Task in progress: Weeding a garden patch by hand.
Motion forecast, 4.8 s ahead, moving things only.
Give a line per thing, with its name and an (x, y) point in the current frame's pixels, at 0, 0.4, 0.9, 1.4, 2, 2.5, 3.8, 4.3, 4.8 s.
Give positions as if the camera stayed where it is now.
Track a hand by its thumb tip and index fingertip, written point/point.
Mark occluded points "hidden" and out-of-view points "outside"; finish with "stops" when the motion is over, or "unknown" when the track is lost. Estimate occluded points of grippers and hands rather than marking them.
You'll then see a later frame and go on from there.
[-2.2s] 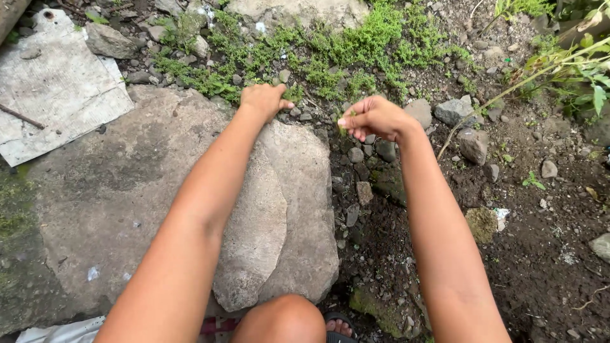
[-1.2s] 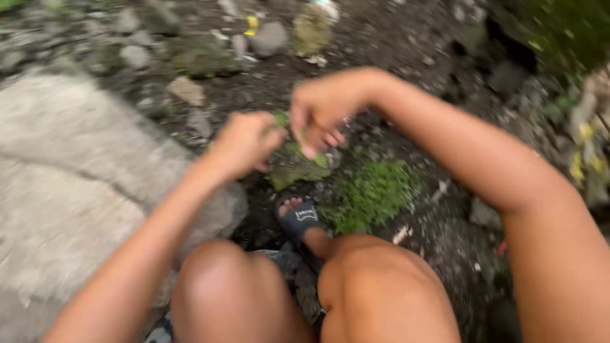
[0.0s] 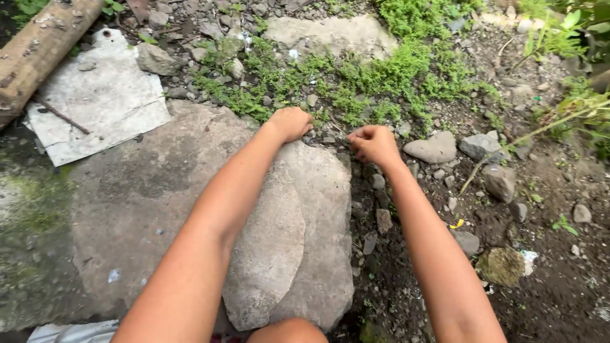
handful of small-leaved weeds: hidden (266, 117) hidden hidden hidden (359, 123) hidden (367, 105) (372, 101)
small bunch of green weeds: hidden hidden hidden hidden hidden hidden (445, 113) (444, 132) (442, 139)
left hand: (311, 127)/(303, 125) (277, 88)/(273, 99) (278, 115)/(280, 110) (362, 148)/(349, 130) (390, 147)/(376, 140) (373, 102)/(363, 108) (382, 124)/(357, 115) (370, 93)/(364, 100) (364, 111)/(383, 101)
right hand: (352, 139)/(350, 140) (376, 150)/(370, 148) (374, 148)/(391, 139) (393, 135)/(399, 141) (427, 137)/(429, 144) (428, 142)/(428, 142) (431, 109)/(433, 112) (422, 128)/(430, 132) (423, 135)/(428, 140)

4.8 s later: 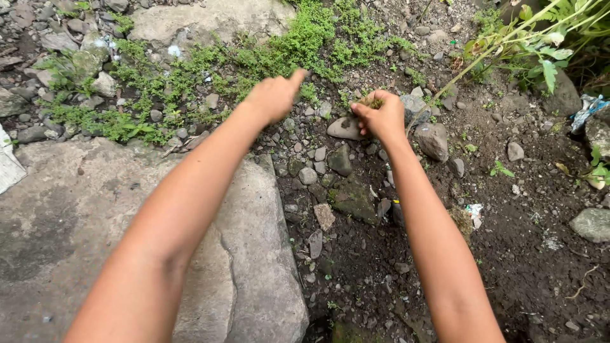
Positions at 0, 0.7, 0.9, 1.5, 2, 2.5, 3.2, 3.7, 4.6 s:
handful of small-leaved weeds: (288, 77) (294, 69) (304, 77) outside hidden hidden hidden hidden hidden
small bunch of green weeds: (372, 103) (368, 101) (381, 124) outside hidden hidden hidden hidden hidden
left hand: (282, 91)/(300, 73) (304, 80)/(301, 82) (308, 82)/(297, 87) outside (435, 290)/(427, 275) (451, 148)/(455, 140) (458, 136)/(457, 138) (459, 133)/(465, 133) (441, 335)/(438, 322)
right hand: (351, 104)/(358, 108) (351, 102)/(357, 107) (361, 125)/(368, 131) outside outside (483, 169)/(495, 159) (508, 143)/(509, 144) (549, 196)/(552, 195) outside

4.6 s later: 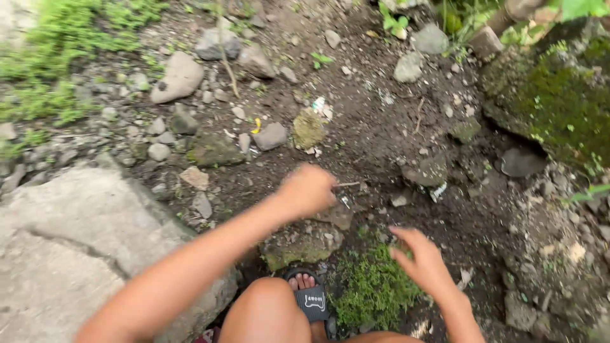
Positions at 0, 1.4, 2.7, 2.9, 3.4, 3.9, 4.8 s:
leafy green weed tuft: hidden hidden hidden (222, 10) (222, 10) (222, 10) outside
left hand: (329, 202)/(326, 194) (331, 173)/(330, 167) (255, 53)/(255, 52) (263, 51)/(261, 53) (183, 13)/(185, 14) (197, 43)/(196, 8) (202, 11)/outside
right hand: (390, 254)/(391, 230) (317, 68)/(319, 61) (338, 90)/(342, 88) (363, 116)/(367, 114) (358, 140)/(356, 130) (229, 13)/outside outside

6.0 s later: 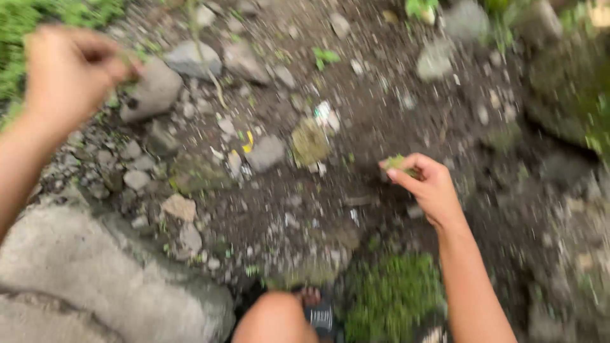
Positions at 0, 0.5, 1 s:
leafy green weed tuft: (398, 165) outside hidden
left hand: (130, 68)/(127, 70) (396, 305)/(392, 257) (309, 284)/(311, 259)
right hand: (395, 174)/(396, 175) outside/(447, 327) outside/(419, 299)

